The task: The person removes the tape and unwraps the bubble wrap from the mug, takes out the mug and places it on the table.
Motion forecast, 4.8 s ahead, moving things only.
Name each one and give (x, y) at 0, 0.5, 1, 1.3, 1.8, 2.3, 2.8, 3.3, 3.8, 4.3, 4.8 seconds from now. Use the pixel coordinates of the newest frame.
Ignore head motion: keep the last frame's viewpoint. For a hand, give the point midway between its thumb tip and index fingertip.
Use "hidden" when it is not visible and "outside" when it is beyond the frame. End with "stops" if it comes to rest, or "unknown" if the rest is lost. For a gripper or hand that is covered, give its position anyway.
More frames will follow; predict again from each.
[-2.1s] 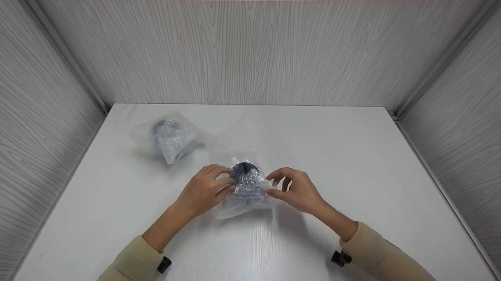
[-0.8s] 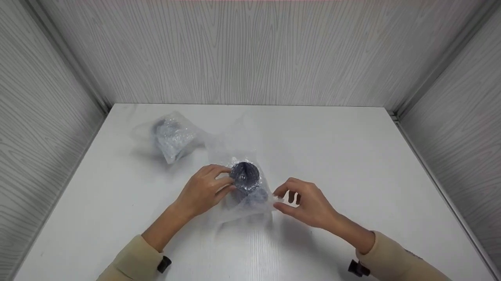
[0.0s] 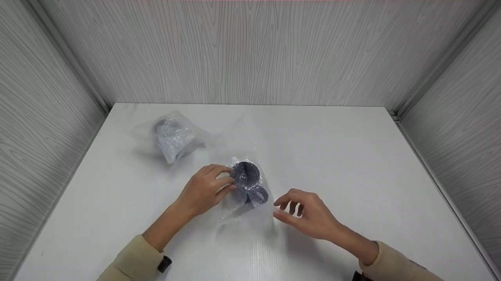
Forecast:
right hand: (271, 206) (272, 209) (269, 219) (269, 224) (268, 220) (266, 198) (258, 189) (249, 187) (245, 189) stops

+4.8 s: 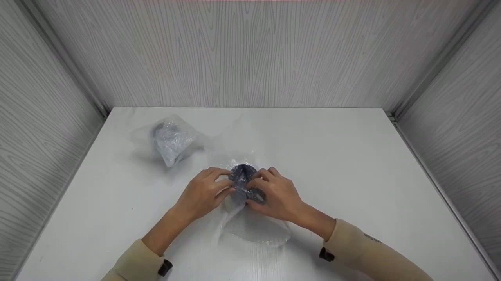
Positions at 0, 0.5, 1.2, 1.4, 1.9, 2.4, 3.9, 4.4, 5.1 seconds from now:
clear bubble wrap sheet: (243, 193) (243, 193) (244, 193) (244, 193) (245, 193) (246, 193) (252, 195) stops
right hand: (243, 191) (246, 190) (250, 185) (251, 185) (255, 184) (259, 184) (286, 180) (293, 181) (302, 184)

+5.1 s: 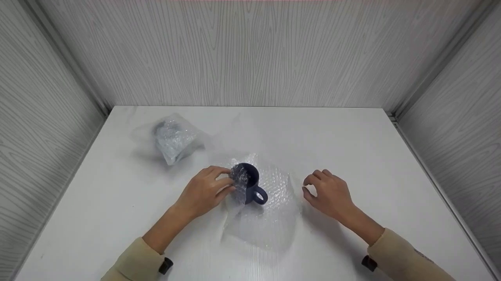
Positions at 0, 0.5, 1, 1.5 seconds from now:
right hand: (303, 183) (307, 186) (309, 189) (311, 191)

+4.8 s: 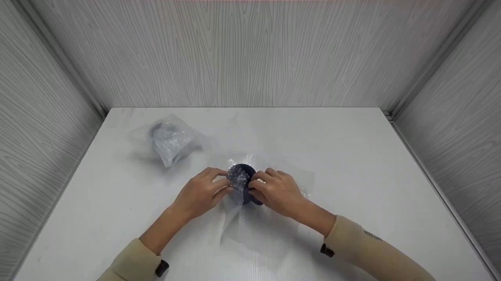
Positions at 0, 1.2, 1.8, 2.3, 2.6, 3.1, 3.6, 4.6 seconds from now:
left hand: (229, 184) (206, 189) (198, 193) (194, 193) (195, 198) (187, 197) (193, 186) (217, 211)

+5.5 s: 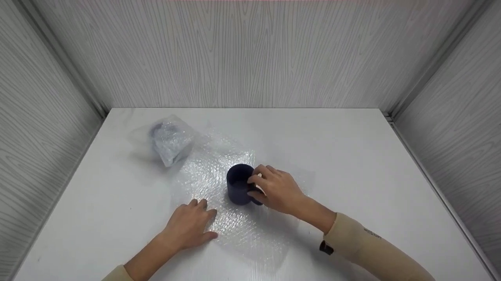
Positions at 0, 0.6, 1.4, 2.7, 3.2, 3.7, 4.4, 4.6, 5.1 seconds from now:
dark blue mug: (241, 184) (241, 184) (241, 184) (251, 182) (269, 177) (290, 171) (324, 167) (335, 165) (364, 164)
right hand: (246, 184) (234, 178) (227, 179) (237, 177) (256, 171) (277, 164) (313, 160) (324, 158) (355, 156)

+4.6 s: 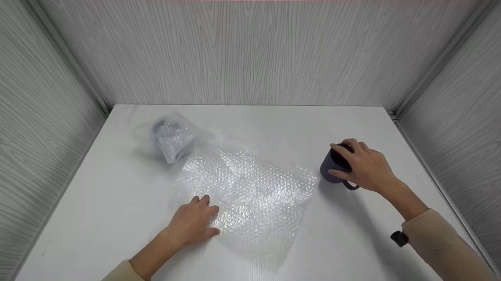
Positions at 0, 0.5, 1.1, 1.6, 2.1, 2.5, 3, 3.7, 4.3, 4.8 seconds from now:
dark blue mug: (337, 163) (368, 163) (392, 166) (397, 168) (400, 169) stops
clear bubble wrap sheet: (243, 194) (243, 194) (243, 194) (243, 194) (243, 194) (243, 194) (245, 193) (249, 192) (254, 191) (257, 190)
left hand: (214, 218) (214, 218) (214, 218) (214, 218) (215, 218) (215, 218) (216, 215) (220, 211) (225, 206) (228, 203)
right hand: (327, 156) (358, 154) (384, 156) (387, 158) (389, 159) (389, 158) (368, 160) (325, 171) (298, 190) (292, 201)

